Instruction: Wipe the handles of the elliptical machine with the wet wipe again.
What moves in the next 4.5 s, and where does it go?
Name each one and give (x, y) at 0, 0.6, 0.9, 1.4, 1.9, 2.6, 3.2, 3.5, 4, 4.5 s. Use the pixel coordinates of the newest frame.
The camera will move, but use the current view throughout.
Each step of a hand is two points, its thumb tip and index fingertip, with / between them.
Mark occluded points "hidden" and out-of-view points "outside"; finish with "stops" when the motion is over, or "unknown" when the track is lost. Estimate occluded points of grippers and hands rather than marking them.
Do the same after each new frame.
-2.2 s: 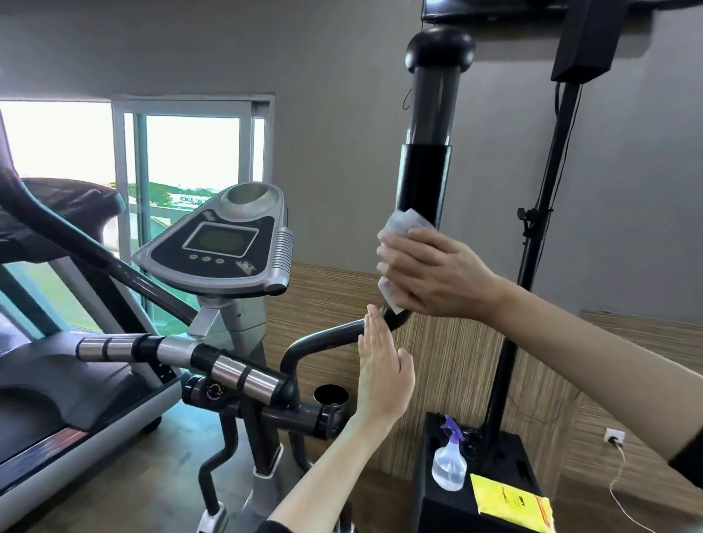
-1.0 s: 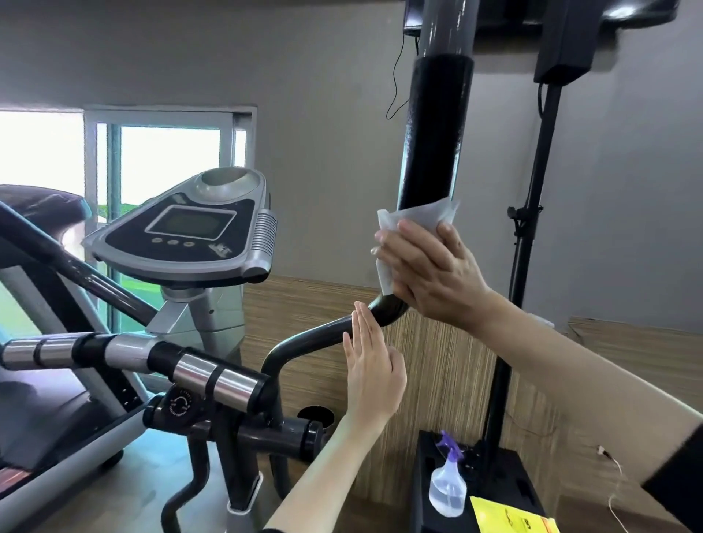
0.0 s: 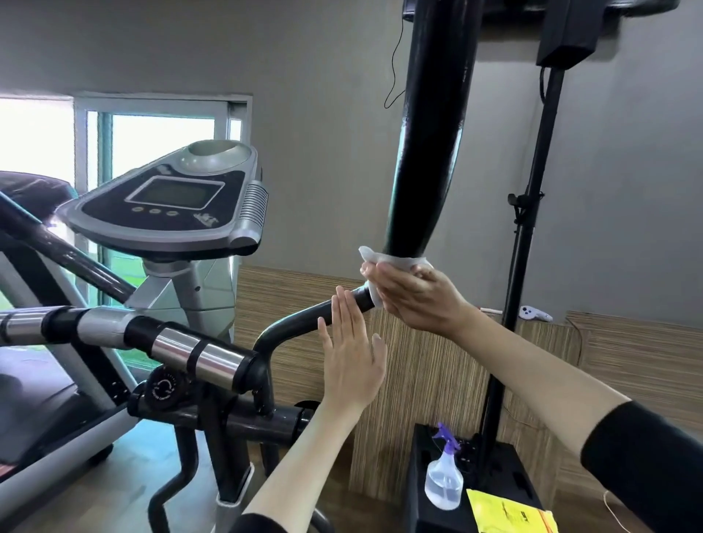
white wet wipe: (390, 269) (386, 277) (395, 268) (382, 283) (398, 246) (427, 87) (439, 83) (445, 35) (452, 87) (433, 149)
left hand: (373, 334)/(342, 293) (364, 335)/(344, 292) (357, 338)/(339, 293) (352, 341)/(337, 296) (354, 333)/(335, 285) (354, 129)/(357, 60) (413, 35)/outside outside outside (489, 0)/outside
right hand: (381, 280)/(363, 251) (372, 291)/(361, 266) (391, 282)/(371, 256) (379, 300)/(360, 277) (396, 264)/(370, 241) (430, 100)/(466, 19) (460, 60)/(468, 38) (447, 38)/outside (466, 75)/(466, 36) (421, 173)/(462, 109)

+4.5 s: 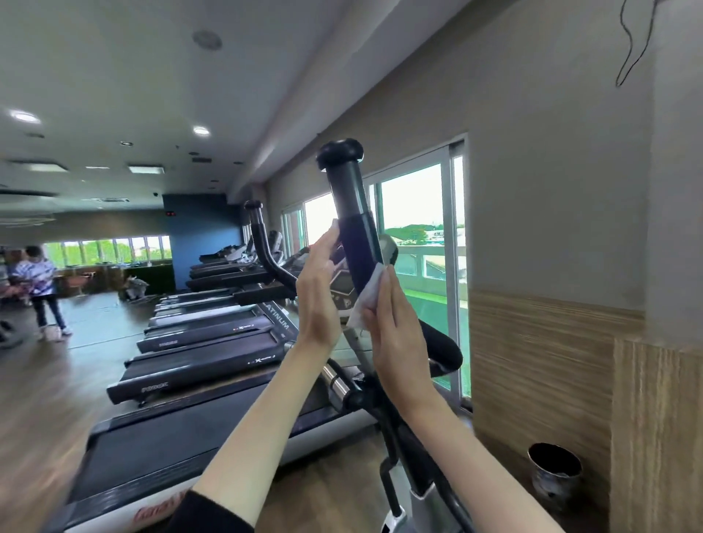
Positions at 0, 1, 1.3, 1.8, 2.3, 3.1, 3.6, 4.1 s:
white wet wipe: (368, 299) (430, 354) (412, 337) (415, 339) (441, 357) (440, 357) (404, 337) (443, 357)
left hand: (331, 254)/(342, 226) (375, 302)/(361, 253) (377, 302)/(363, 253) (399, 333)/(385, 284) (414, 354)/(403, 308) (404, 348)/(385, 299) (394, 339)/(372, 293) (402, 334)/(378, 294)
right hand: (371, 309)/(389, 267) (437, 355)/(434, 323) (419, 341)/(414, 311) (418, 343)/(420, 316) (449, 354)/(436, 336) (449, 356)/(435, 334) (409, 337)/(404, 310) (451, 355)/(434, 330)

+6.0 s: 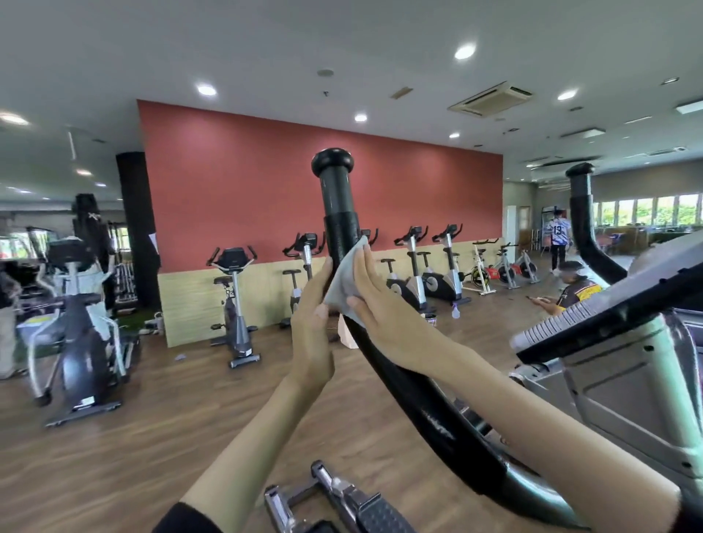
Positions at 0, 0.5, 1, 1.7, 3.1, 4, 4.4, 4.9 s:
white wet wipe: (346, 281) (340, 251) (330, 234) (335, 242) (450, 429) (438, 409) (460, 428) (385, 343)
right hand: (353, 295)/(359, 245) (350, 264)/(350, 215) (338, 249)/(333, 208) (344, 256)/(330, 220) (466, 436)/(428, 425) (452, 404)/(418, 355) (475, 424)/(437, 380) (390, 329)/(370, 345)

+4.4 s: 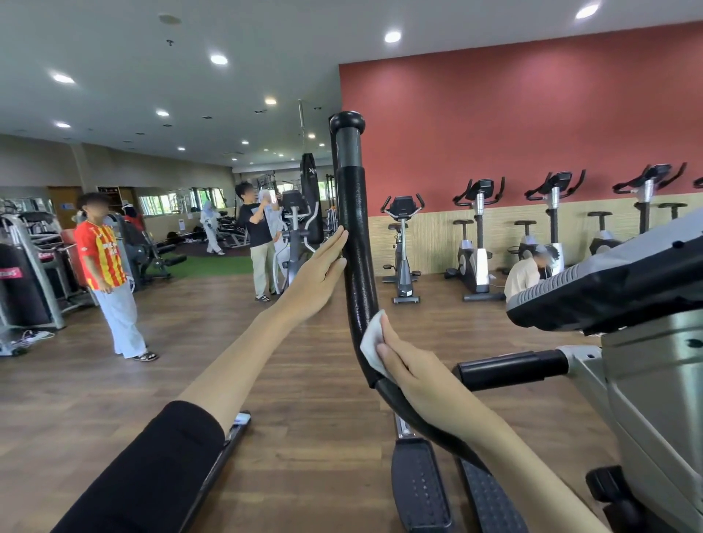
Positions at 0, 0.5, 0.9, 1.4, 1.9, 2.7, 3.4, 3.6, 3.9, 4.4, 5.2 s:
white wet wipe: (373, 343) (356, 273) (356, 255) (347, 188) (351, 215) (356, 307) (476, 405) (582, 479) outside outside hidden
left hand: (344, 260)/(345, 231) (334, 259)/(343, 232) (328, 255)/(341, 231) (330, 258)/(342, 231) (334, 261)/(342, 232) (336, 267)/(346, 244) (438, 334)/(447, 294) (549, 412)/(559, 362) outside outside unknown
right hand: (382, 342)/(375, 306) (358, 263)/(347, 274) (355, 247)/(356, 252) (348, 177)/(344, 181) (345, 208)/(342, 207) (361, 301)/(363, 274) (486, 396)/(471, 386) (599, 479)/(570, 458) outside unknown

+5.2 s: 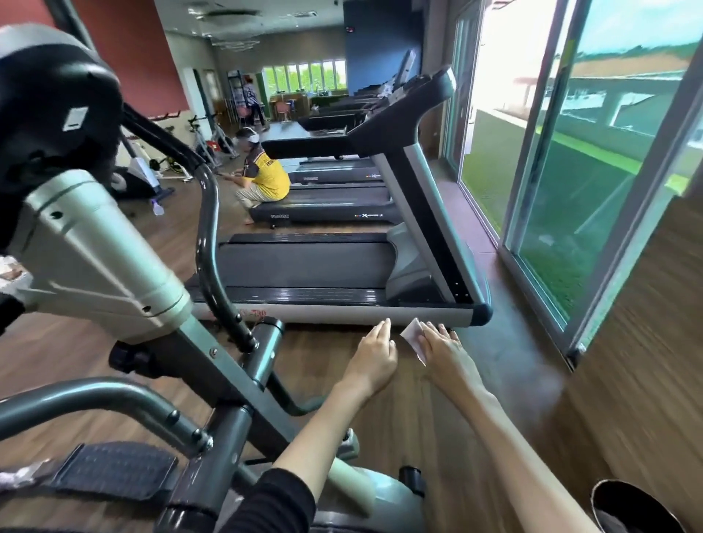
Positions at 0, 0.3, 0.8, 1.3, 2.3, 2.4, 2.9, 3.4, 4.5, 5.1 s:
white wet wipe: (415, 340) (456, 332) (508, 306) (528, 292) (482, 271) (467, 268) (390, 253) (325, 247) (276, 230) (234, 162)
left hand: (390, 339)/(384, 316) (435, 330)/(429, 309) (496, 305)/(485, 290) (516, 292)/(503, 279) (470, 275)/(457, 266) (457, 271)/(444, 261) (384, 252)/(367, 250) (312, 252)/(295, 247) (276, 227)/(257, 215) (216, 152)/(200, 129)
right hand: (425, 337)/(422, 319) (468, 328)/(465, 313) (521, 307)/(514, 292) (540, 290)/(531, 280) (490, 267)/(483, 264) (476, 263)/(468, 261) (397, 246)/(390, 244) (330, 239)/(321, 241) (283, 224)/(270, 223) (236, 156)/(237, 168)

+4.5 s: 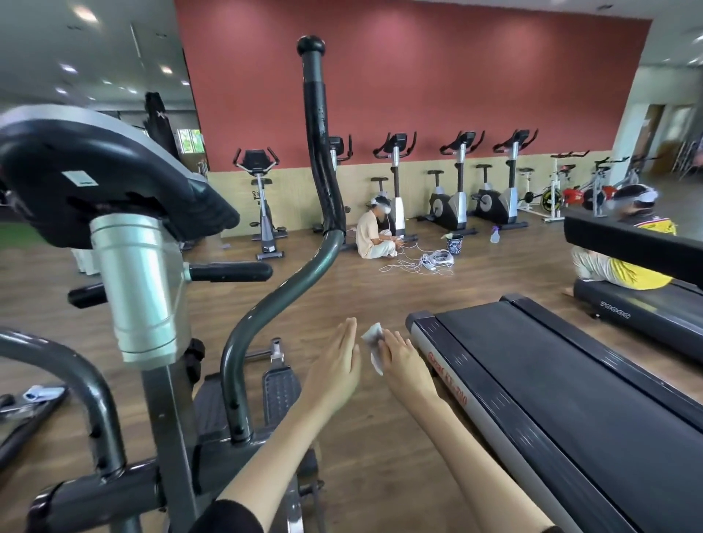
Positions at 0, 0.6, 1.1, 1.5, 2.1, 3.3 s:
white wet wipe: (375, 345) (364, 240) (343, 158) (316, 125) (315, 126) (315, 141)
left hand: (355, 344)/(352, 314) (319, 225)/(320, 195) (308, 147)/(306, 124) (296, 114)/(300, 88) (291, 96)/(299, 81) (290, 98)/(300, 80)
right hand: (385, 345)/(381, 331) (371, 235)/(365, 248) (350, 154)/(347, 170) (321, 123)/(322, 104) (315, 139)/(304, 119) (318, 150)/(305, 143)

